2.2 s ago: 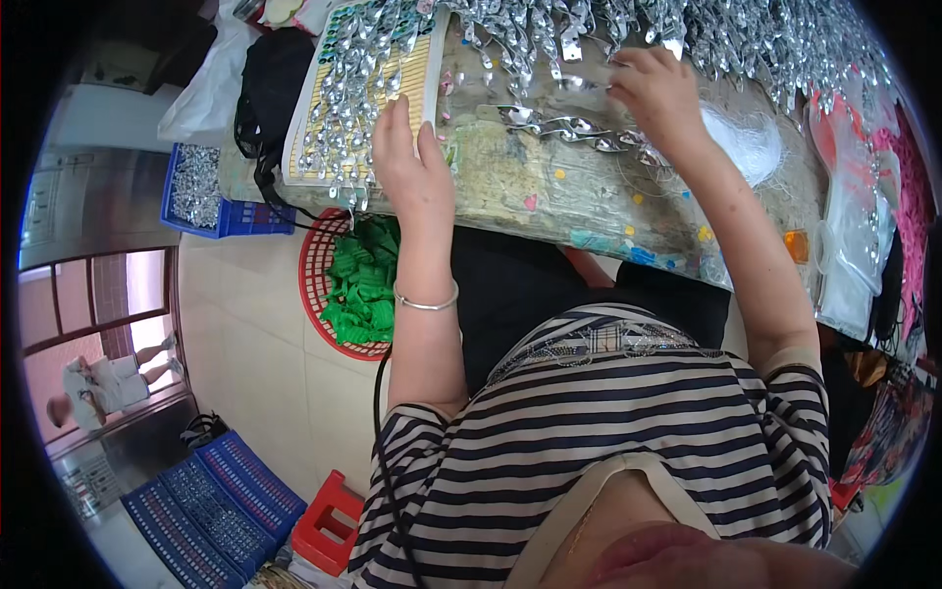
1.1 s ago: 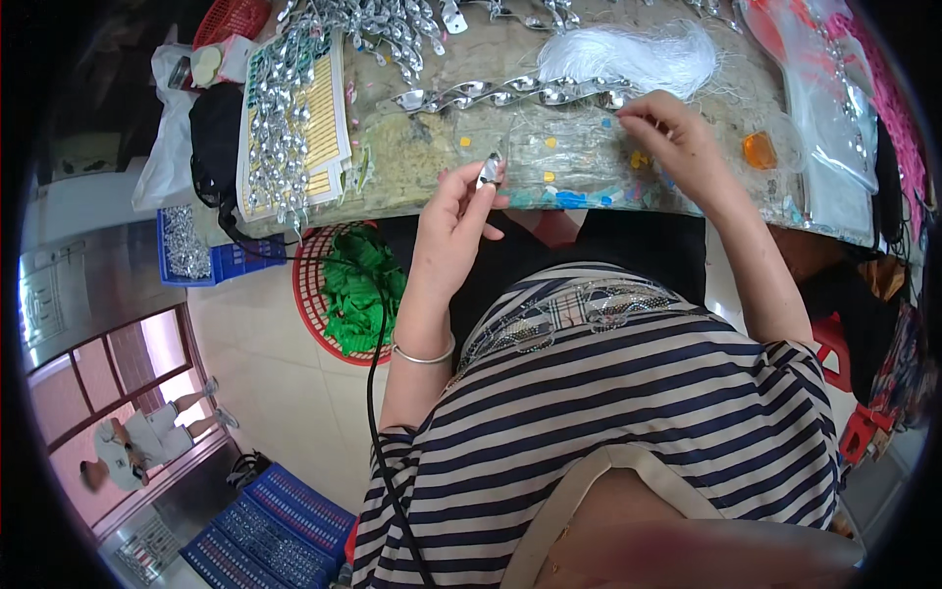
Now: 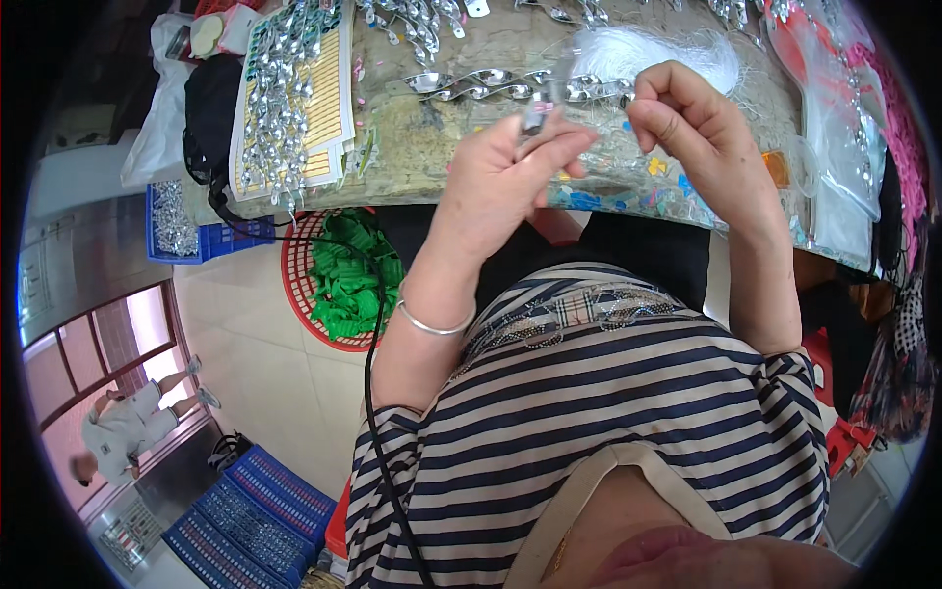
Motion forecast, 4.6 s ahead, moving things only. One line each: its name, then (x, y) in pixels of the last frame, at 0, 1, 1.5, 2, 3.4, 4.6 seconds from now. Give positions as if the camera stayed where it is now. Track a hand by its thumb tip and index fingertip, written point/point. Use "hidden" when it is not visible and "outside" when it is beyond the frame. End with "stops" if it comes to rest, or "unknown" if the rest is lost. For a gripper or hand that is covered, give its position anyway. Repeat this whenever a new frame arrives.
twisted silver metal strip: (531, 130) (510, 158) (533, 137) (532, 138) (521, 143) (522, 146)
thin white thread: (630, 100) (571, 168) (587, 122) (575, 128) (565, 137) (553, 142)
left hand: (587, 147)/(588, 132) (547, 172)/(554, 176) (545, 171)/(540, 130) (523, 163)/(530, 128) (516, 167)/(529, 146) (517, 175)/(527, 144)
right hand: (637, 112)/(637, 116) (589, 175)/(586, 169) (621, 134)/(604, 139) (608, 137)/(597, 136) (591, 144)/(594, 137) (579, 147)/(582, 140)

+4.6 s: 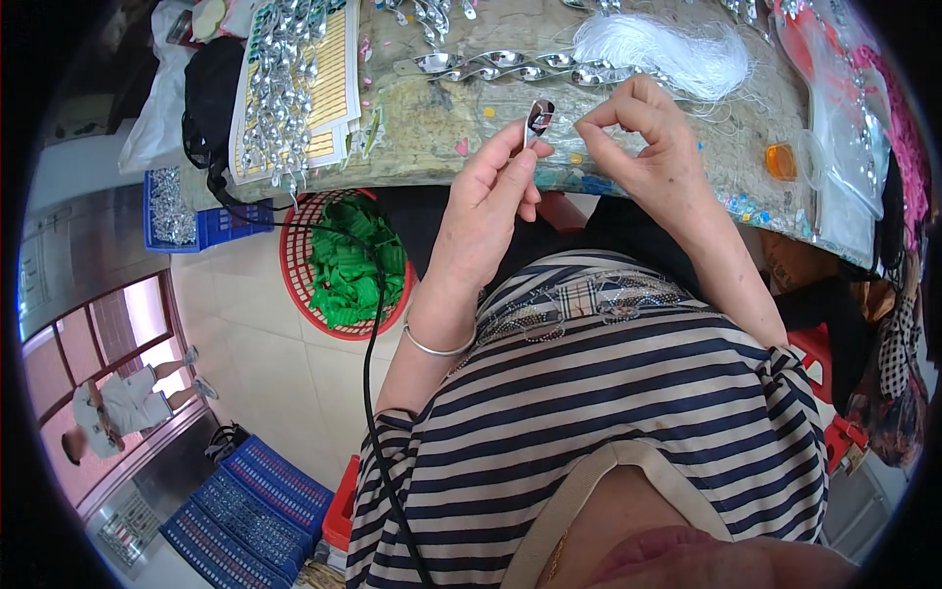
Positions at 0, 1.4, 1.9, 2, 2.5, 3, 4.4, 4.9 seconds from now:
twisted silver metal strip: (534, 127) (565, 178) (494, 231) (517, 213) (410, 261) (420, 255) (426, 253) (430, 251)
thin white thread: (567, 124) (560, 130) (586, 165) (593, 146) (579, 140) (582, 145) stops
left hand: (530, 155)/(538, 125) (557, 149)/(572, 147) (504, 204)/(515, 201) (525, 187)/(534, 180) (549, 164)/(562, 164) (574, 158)/(587, 157) (566, 164)/(571, 154) (576, 171)/(579, 160)
right hand: (593, 129)/(596, 122) (573, 125)/(564, 122) (684, 121)/(680, 120) (659, 122)/(654, 121) (603, 121)/(604, 116) (590, 129)/(589, 128) (614, 129)/(586, 131) (598, 150)/(585, 143)

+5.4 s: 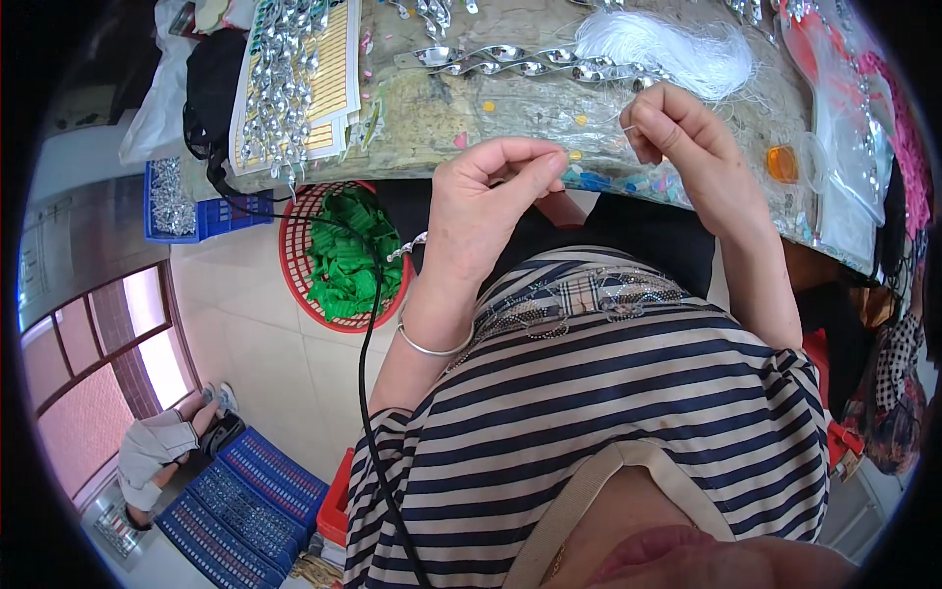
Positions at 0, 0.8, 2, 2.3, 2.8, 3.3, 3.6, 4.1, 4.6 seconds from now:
twisted silver metal strip: (414, 244) (419, 273) (414, 271) (421, 267) (429, 249) (434, 285) (438, 308) (446, 351) (353, 222)
thin white thread: (611, 137) (563, 144) (553, 136) (569, 135) (587, 114) (606, 115) (600, 138) (596, 172) (612, 154)
left hand: (560, 165)/(559, 151) (550, 152)/(556, 143) (546, 151)/(549, 150) (561, 153)/(563, 142) (578, 128)/(581, 121) (591, 124)/(592, 121) (598, 148)/(602, 145) (605, 194)/(600, 179) (583, 172)/(586, 165)
right hand: (644, 112)/(636, 133) (580, 154)/(580, 148) (584, 137)/(571, 125) (599, 140)/(590, 124) (607, 123)/(611, 108) (631, 119)/(614, 112) (616, 145)/(598, 126) (609, 161)/(594, 162) (630, 114)/(612, 130)

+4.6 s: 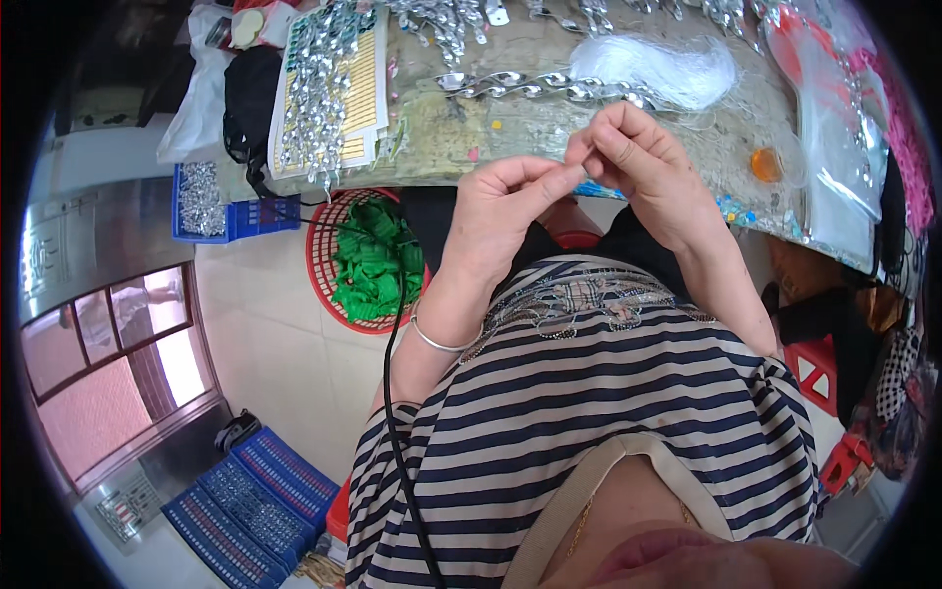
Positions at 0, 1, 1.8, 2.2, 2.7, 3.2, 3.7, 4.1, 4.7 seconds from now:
twisted silver metal strip: (384, 214) (309, 90) hidden hidden hidden hidden hidden hidden hidden
twisted silver metal strip: (533, 80) (533, 80) (529, 93) (528, 100) (476, 109) (493, 105) (537, 122) (523, 107) (551, 122)
thin white thread: hidden hidden hidden hidden hidden (661, 102) (576, 114) (578, 92) (560, 102)
left hand: (563, 176)/(568, 171) (335, 145)/(327, 126) (389, 58)/(359, 38) (504, 34)/(525, 15) (475, 107)/(493, 106) (491, 101)/(511, 99) (566, 121)/(565, 112) (540, 113)/(550, 112) (546, 123)/(559, 98)
right hand: (597, 128)/(585, 142) (544, 10)/(529, 11) outside (542, 137)/(537, 130) (595, 139)/(601, 133) (675, 45)/(668, 54) (581, 115)/(582, 112) (591, 107)/(584, 92) (589, 114)/(581, 109)

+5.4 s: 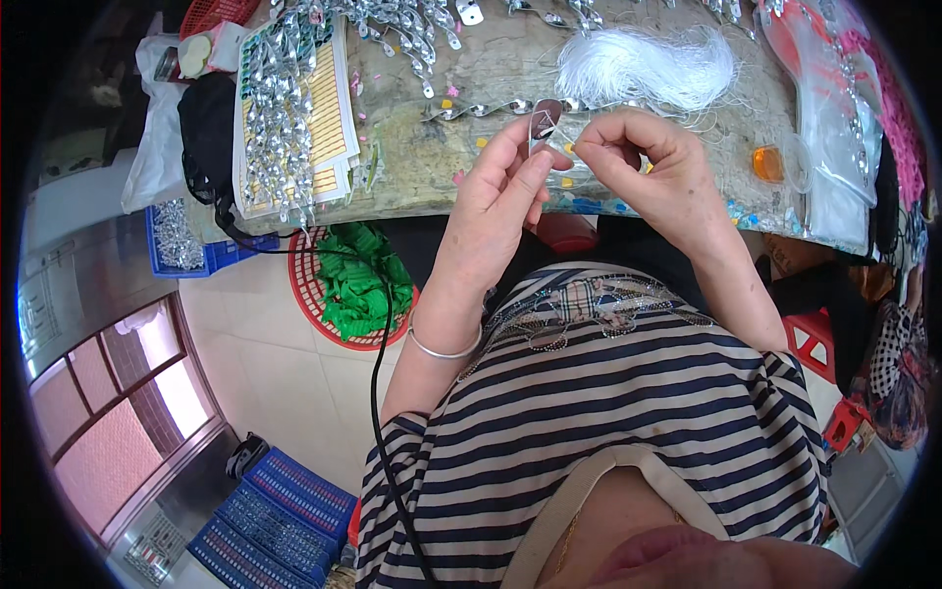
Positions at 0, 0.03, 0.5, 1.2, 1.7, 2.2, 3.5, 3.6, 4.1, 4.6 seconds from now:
twisted silver metal strip: (539, 133) (539, 133) (540, 136) (547, 172) (552, 198) (468, 251) (417, 255) (417, 255) (421, 257) (422, 261)
thin white thread: (559, 137) (559, 137) (562, 133) (572, 137) (557, 157) (549, 196) (586, 162) (584, 162) (567, 175) (568, 190)
left hand: (544, 157)/(546, 119) (544, 157)/(546, 120) (546, 159)/(546, 123) (561, 195)/(568, 143) (557, 175)/(562, 159) (479, 219)/(485, 211) (544, 200)/(555, 195) (547, 203)/(559, 198) (572, 190)/(582, 183) (573, 201)/(580, 198)
right hand: (591, 154)/(588, 152) (590, 154)/(588, 153) (590, 149)/(590, 147) (589, 134)/(582, 127) (552, 145)/(546, 146) (659, 150)/(656, 151) (620, 126)/(612, 131) (619, 123)/(607, 129) (576, 170)/(567, 160) (574, 186)/(568, 178)

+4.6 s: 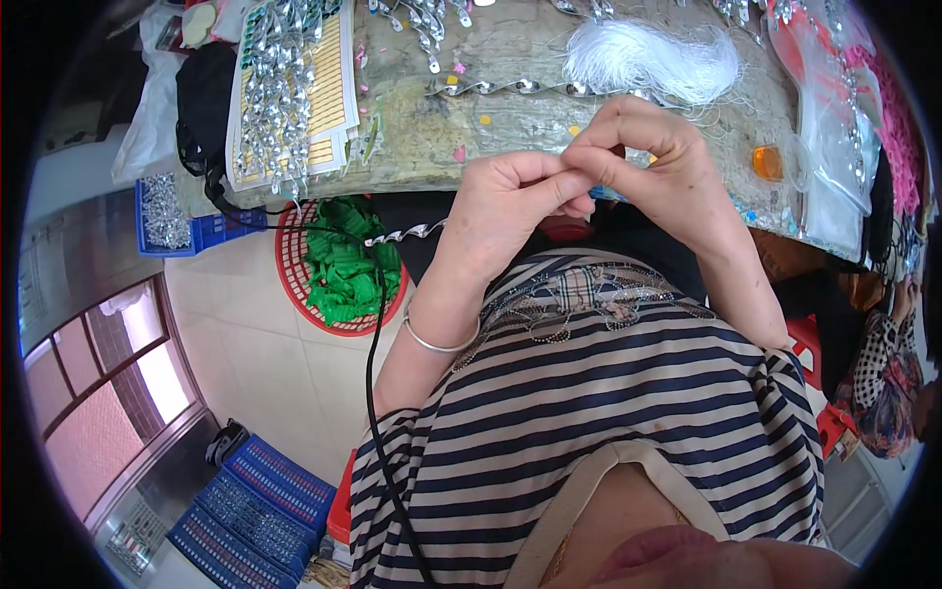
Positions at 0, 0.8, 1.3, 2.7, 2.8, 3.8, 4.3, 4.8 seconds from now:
twisted silver metal strip: (421, 231) (435, 222) (430, 225) (420, 278) (420, 277) (429, 270) stops
thin white thread: (577, 166) (602, 144) (590, 149) (570, 156) (571, 156) (577, 145) (576, 153) (574, 156)
left hand: (581, 177)/(588, 176) (587, 160)/(587, 152) (584, 166)/(586, 163) (559, 150)/(566, 144) (561, 151)/(568, 144) (568, 164)/(569, 164) (571, 170)/(568, 165) (564, 166)/(565, 162)
right hand: (583, 162)/(578, 153) (638, 130)/(604, 132) (612, 152)/(609, 141) (588, 176)/(587, 166) (588, 175)/(588, 165) (596, 137)/(583, 130) (603, 163)/(597, 149) (590, 162)/(594, 147)

